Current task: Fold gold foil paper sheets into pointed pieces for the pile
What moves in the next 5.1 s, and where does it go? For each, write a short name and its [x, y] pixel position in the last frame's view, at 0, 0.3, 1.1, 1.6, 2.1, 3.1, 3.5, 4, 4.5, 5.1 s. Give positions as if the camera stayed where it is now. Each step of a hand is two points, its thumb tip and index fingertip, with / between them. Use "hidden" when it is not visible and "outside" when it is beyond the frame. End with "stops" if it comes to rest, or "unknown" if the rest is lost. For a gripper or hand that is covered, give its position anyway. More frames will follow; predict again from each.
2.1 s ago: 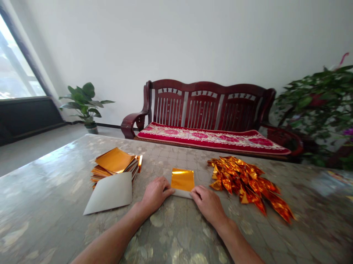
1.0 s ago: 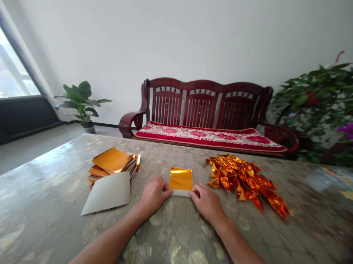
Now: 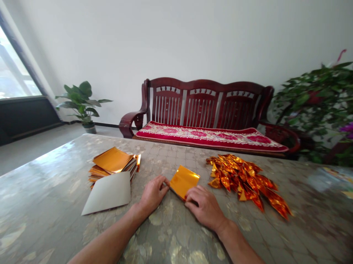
gold foil sheet with white back: [184, 183] [182, 182] [180, 194] [179, 191] [185, 192] [183, 186] [181, 183] stops
left hand: [167, 187]/[169, 187] [167, 187]/[172, 194] [166, 190]/[176, 182] [167, 184]/[169, 174] [175, 197]/[182, 196] [179, 199]/[173, 204] [175, 193]/[175, 197] [173, 191]/[170, 194] stops
right hand: [188, 200]/[188, 204] [191, 195]/[185, 187] [190, 192]/[185, 190] [190, 194]/[184, 186] [196, 188]/[200, 170] [198, 198]/[188, 189] [191, 193]/[190, 197] [193, 191]/[196, 197] [194, 191]/[197, 196] [196, 191]/[197, 196]

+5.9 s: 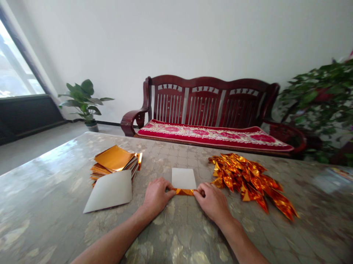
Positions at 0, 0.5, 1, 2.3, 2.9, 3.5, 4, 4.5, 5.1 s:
left hand: [173, 191]/[172, 192] [173, 190]/[170, 194] [173, 191]/[170, 194] [181, 200]/[183, 197] [176, 203]/[181, 201] [174, 203]/[176, 201] [178, 204]/[181, 201] [175, 206]/[178, 200] [170, 209]/[169, 202]
right hand: [197, 191]/[200, 196] [198, 191]/[200, 195] [197, 191]/[200, 196] [195, 190]/[194, 192] [190, 197]/[184, 196] [189, 198]/[183, 196] [188, 200]/[184, 197] [193, 197]/[188, 197] [200, 194]/[194, 196]

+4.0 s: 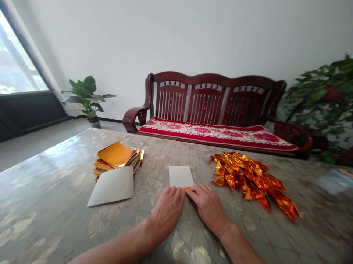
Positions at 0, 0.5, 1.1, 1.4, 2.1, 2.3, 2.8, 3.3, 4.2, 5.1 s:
gold foil sheet with white back: [181, 179] [181, 180] [181, 180] [181, 179] [181, 180] [181, 180] [182, 178] [184, 180] [186, 182] [189, 184]
left hand: [180, 201]/[182, 198] [176, 202]/[179, 197] [171, 205]/[170, 198] [190, 210]/[195, 196] [191, 223]/[180, 192] [192, 223]/[180, 192] [184, 212]/[176, 189] [177, 203]/[174, 201] [176, 199]/[176, 200] [179, 192]/[177, 194]
right hand: [190, 197]/[185, 194] [195, 194]/[190, 194] [201, 192]/[195, 193] [200, 191]/[196, 194] [202, 191]/[196, 193] [200, 191]/[191, 189] [190, 199]/[187, 185] [197, 185]/[199, 185] [200, 186]/[203, 190] [199, 193]/[198, 188]

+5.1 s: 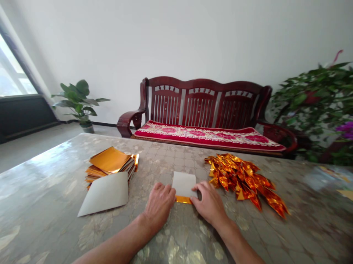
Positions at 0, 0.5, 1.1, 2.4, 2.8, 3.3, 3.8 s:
gold foil sheet with white back: [184, 187] [185, 188] [189, 184] [181, 178] [184, 180] [180, 181] [181, 183]
left hand: [174, 195]/[172, 198] [177, 197]/[175, 200] [180, 198]/[184, 193] [182, 184]/[178, 190] [178, 195]/[180, 191] [177, 195]/[174, 197] [174, 191]/[172, 195]
right hand: [194, 195]/[193, 191] [192, 198]/[194, 200] [191, 190]/[195, 195] [186, 193]/[181, 188] [191, 191]/[188, 190] [189, 194]/[187, 194] [188, 192]/[189, 196]

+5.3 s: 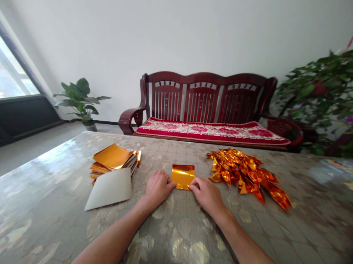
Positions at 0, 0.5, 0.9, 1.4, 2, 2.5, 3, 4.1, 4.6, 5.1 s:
left hand: [174, 183]/[169, 186] [175, 184]/[170, 184] [178, 184]/[180, 185] [181, 198]/[186, 189] [171, 194]/[173, 191] [172, 189]/[173, 190] [178, 186]/[177, 187] [181, 185]/[184, 182] [179, 187]/[176, 190] [178, 185]/[177, 189]

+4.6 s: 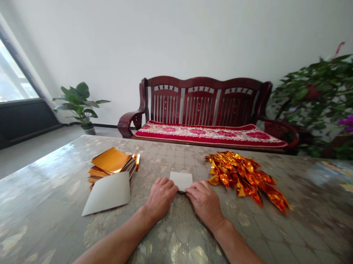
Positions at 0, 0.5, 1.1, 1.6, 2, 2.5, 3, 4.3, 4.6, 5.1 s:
left hand: [177, 190]/[175, 194] [177, 188]/[175, 193] [173, 186]/[168, 190] [173, 185]/[168, 190] [172, 185]/[167, 190] [173, 185]/[168, 188] [173, 185]/[169, 188] [172, 199]/[175, 196] [169, 200]/[171, 197] [183, 203]/[187, 198]
right hand: [188, 192]/[186, 192] [190, 190]/[191, 194] [191, 188]/[191, 190] [190, 188]/[191, 190] [190, 187]/[191, 189] [190, 187]/[190, 189] [190, 187]/[190, 188] [193, 187]/[193, 181] [194, 188]/[193, 182] [193, 188]/[190, 184]

